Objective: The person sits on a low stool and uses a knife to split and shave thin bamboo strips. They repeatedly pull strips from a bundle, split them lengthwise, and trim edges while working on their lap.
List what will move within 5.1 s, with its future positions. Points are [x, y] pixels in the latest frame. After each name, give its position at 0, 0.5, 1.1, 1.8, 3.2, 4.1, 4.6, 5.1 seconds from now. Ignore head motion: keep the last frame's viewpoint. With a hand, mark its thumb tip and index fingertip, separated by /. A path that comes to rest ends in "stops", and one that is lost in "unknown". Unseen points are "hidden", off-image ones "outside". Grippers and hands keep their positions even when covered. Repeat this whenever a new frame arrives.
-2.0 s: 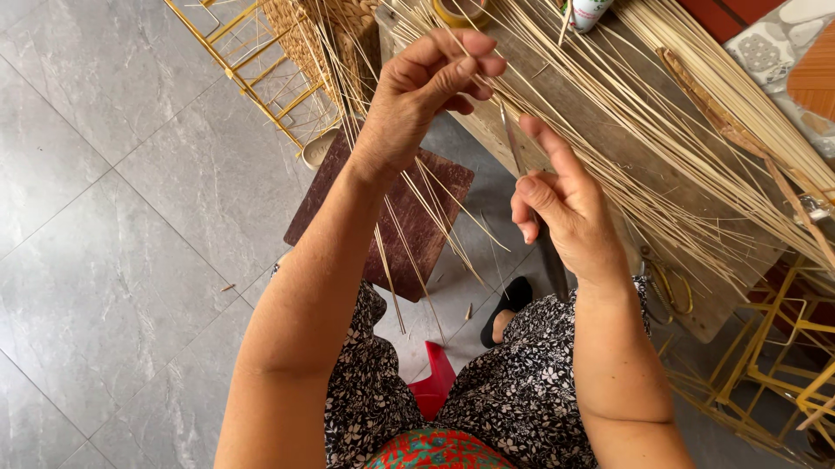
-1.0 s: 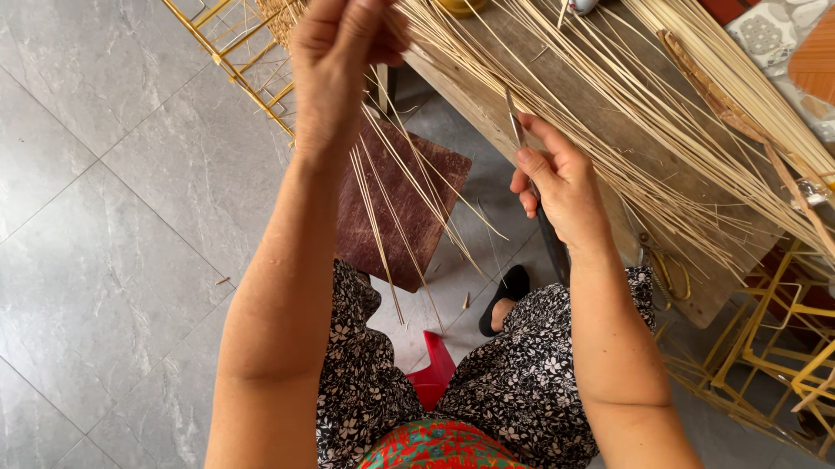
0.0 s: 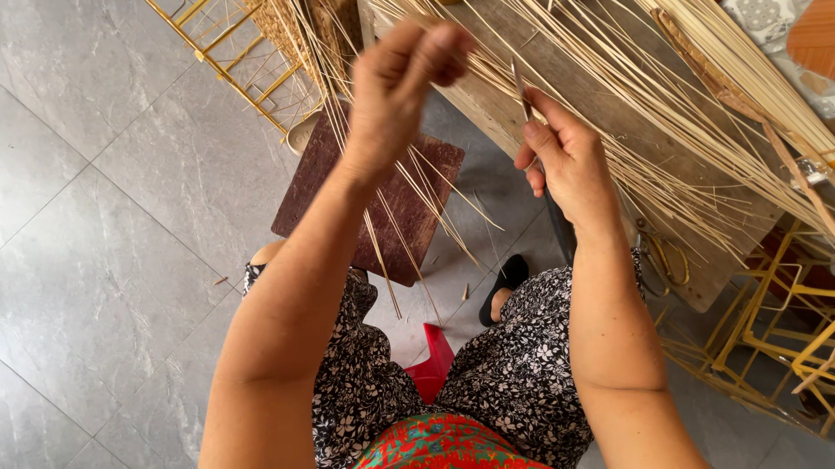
black-handled knife: [541, 167] [539, 179] [524, 192] [601, 154] [521, 257] [719, 149] [662, 258] [691, 287]
gold-handled scissors: [655, 245] [655, 245] [655, 245] [655, 245] [655, 245] [655, 245] [658, 249] [677, 305]
thin bamboo strip: [463, 55] [460, 60] [414, 58] [454, 81] [369, 58] [446, 122] [500, 145] [557, 202]
left hand: [444, 39]/[465, 48] [442, 55]/[450, 44] [388, 14]/[412, 19] [469, 94]/[474, 82] [374, 45]/[382, 32] [449, 123]/[459, 115] [490, 171]/[500, 168] [517, 243]/[525, 235]
right hand: [525, 123]/[519, 92] [525, 135]/[505, 111] [504, 142]/[482, 130] [581, 122]/[582, 130] [465, 236]/[461, 232] [708, 143]/[694, 137] [636, 267]/[664, 244] [668, 305]/[676, 275]

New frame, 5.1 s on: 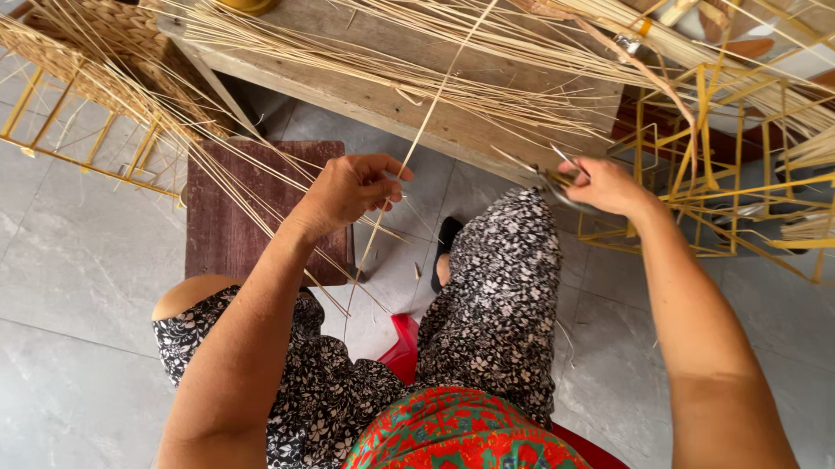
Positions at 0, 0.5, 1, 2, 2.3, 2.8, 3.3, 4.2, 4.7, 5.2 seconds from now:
black-handled knife: [577, 169] [647, 251] [670, 274] [568, 150] [568, 115] [457, 116] [514, 75] outside [438, 15] [451, 220]
gold-handled scissors: [548, 180] [650, 219] [673, 241] [550, 150] [544, 141] stops
thin bamboo strip: [417, 137] [463, 180] [475, 223] [274, 122] [250, 114] [231, 47] hidden hidden hidden hidden
thin bamboo strip: hidden hidden hidden hidden hidden hidden hidden hidden outside [342, 162]
left hand: [401, 187]/[407, 178] [426, 218]/[434, 211] [441, 243]/[451, 234] [118, 55]/[128, 56] [108, 68]/[109, 65] [244, 52]/[232, 34] [236, 59]/[220, 39] [324, 61]/[328, 58] [299, 33]/[297, 15] [234, 61]/[239, 42]
right hand: [566, 192]/[562, 165] [636, 241]/[620, 199] [644, 253]/[639, 232] [554, 163]/[553, 125] [544, 116]/[544, 94] [425, 114]/[422, 112] [486, 76]/[496, 71] outside [406, 8]/[424, 22] [415, 221]/[412, 225]

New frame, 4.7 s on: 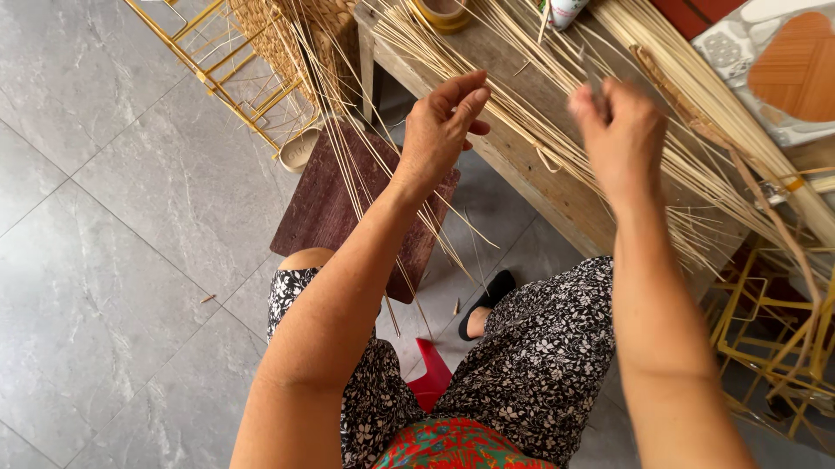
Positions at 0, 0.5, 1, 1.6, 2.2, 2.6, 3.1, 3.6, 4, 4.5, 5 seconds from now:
black-handled knife: [605, 115] [534, 299] [553, 346] [545, 359] [501, 340] [477, 290] [458, 283] [526, 242] [618, 186] [579, 148] [587, 147]
thin bamboo strip: [548, 63] [465, 201] [488, 223] [488, 251] [429, 223] [405, 165] [394, 180] [406, 191] stops
left hand: [485, 92]/[485, 71] [414, 89]/[422, 73] [424, 134]/[423, 140] [405, 175]/[402, 163] [397, 140]/[379, 93] [370, 106]/[323, 63] [355, 101]/[355, 87] [365, 100]/[366, 92] [361, 96]/[367, 114] [395, 113]/[400, 106] [394, 114]/[398, 105]
right hand: [579, 98]/[587, 114] [499, 285]/[493, 286] [528, 326]/[520, 330] [520, 339]/[508, 338] [469, 314]/[461, 313] [443, 257]/[436, 260] [415, 236]/[409, 237] [484, 199]/[478, 194] [603, 153]/[597, 150] [562, 146]/[568, 144] [570, 137]/[573, 140]

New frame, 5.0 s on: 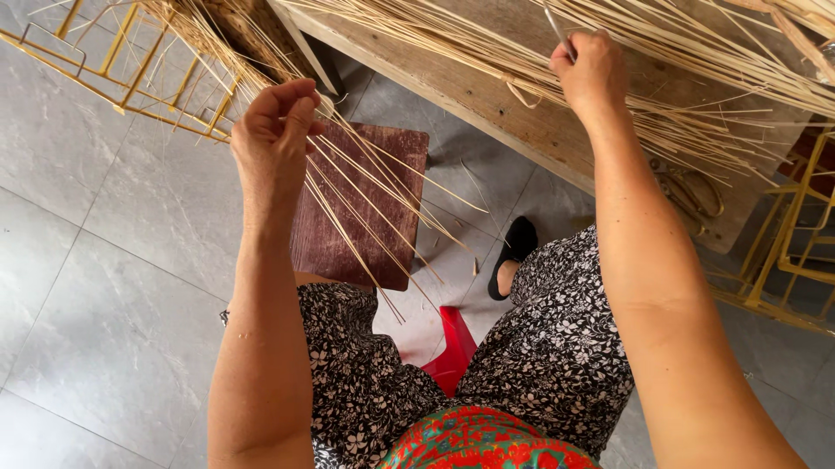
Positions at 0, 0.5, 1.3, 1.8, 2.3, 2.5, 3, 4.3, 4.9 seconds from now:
black-handled knife: [574, 59] [582, 58] [648, 41] [650, 38] outside outside outside [615, 359] [500, 430]
long pale bamboo strip: hidden hidden hidden hidden hidden outside outside [209, 291] [270, 407]
left hand: [307, 98]/[310, 85] [313, 104]/[316, 91] [319, 102]/[321, 88] [317, 102]/[318, 88] [323, 102]/[323, 93] [325, 99]/[325, 86] [337, 100]/[334, 84] [196, 309]/[185, 264] [322, 440]/[311, 439]
right hand: [550, 51]/[555, 54] [560, 56]/[563, 62] [631, 10]/[642, 12] [634, 3]/[643, 7] outside outside outside [558, 347]/[551, 339] [464, 433]/[454, 406]

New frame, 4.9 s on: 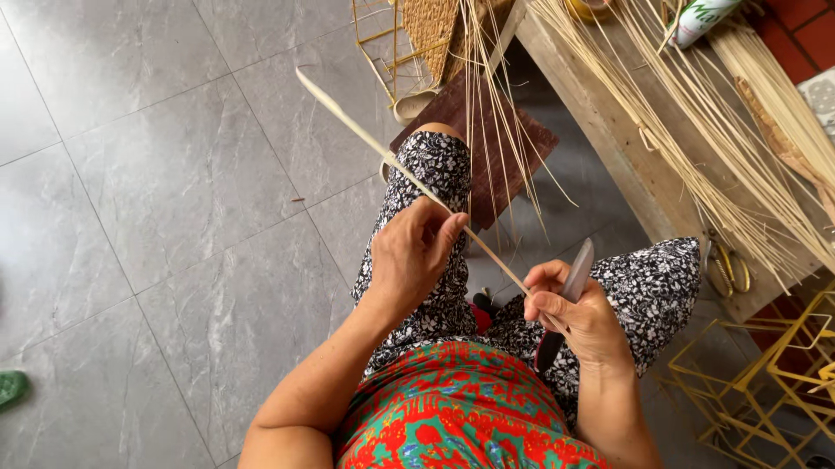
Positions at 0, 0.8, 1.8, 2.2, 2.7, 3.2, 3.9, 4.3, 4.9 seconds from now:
black-handled knife: [565, 305] [560, 298] [612, 323] [606, 324] [609, 324] [603, 312] [592, 300] [638, 296] [616, 289]
long pale bamboo strip: [424, 189] [450, 158] [510, 207] [505, 206] [507, 206] [508, 203] [501, 211] [548, 221] [582, 228]
left hand: [464, 218]/[446, 220] [566, 327]/[589, 319] [599, 278]/[615, 251] [599, 281]/[614, 254] [595, 278]/[621, 258] [579, 270]/[618, 254] [577, 251]/[608, 232] [559, 231]/[576, 219] [552, 242]/[563, 229]
right hand: [537, 293]/[530, 281] [557, 271]/[548, 264] [647, 313]/[632, 252] [640, 314]/[637, 255] [643, 313]/[637, 259] [633, 302]/[633, 252] [632, 278]/[622, 229] [680, 274]/[688, 234] [651, 257]/[637, 221]

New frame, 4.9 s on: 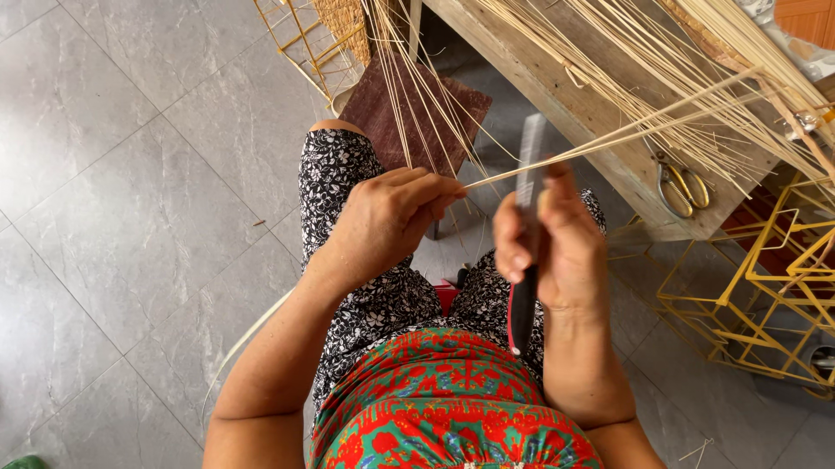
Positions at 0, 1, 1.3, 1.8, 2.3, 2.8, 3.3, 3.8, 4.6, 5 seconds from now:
black-handled knife: [526, 237] [505, 242] [520, 235] [493, 248] [478, 249] [448, 284] [456, 257] [440, 252] [409, 264] [399, 266]
long pale bamboo strip: [476, 184] [508, 174] [531, 166] [527, 165] [531, 164] [544, 107] [509, 141] [522, 104] [454, 131] [454, 117]
left hand: [450, 206]/[457, 190] [441, 219]/[461, 210] [441, 229]/[453, 214] [453, 217]/[453, 207] [443, 190]/[440, 139] [530, 125]/[501, 126] [467, 177]/[457, 161] [509, 117]/[500, 119] [536, 44]/[526, 66] unknown
right hand: [549, 196]/[531, 162] [524, 198]/[505, 179] [540, 189]/[521, 173] [507, 200]/[485, 186] [489, 202]/[464, 187] [425, 225]/[410, 231] [451, 198]/[424, 186] [432, 198]/[409, 191] [401, 210]/[385, 210] [389, 214]/[376, 214]

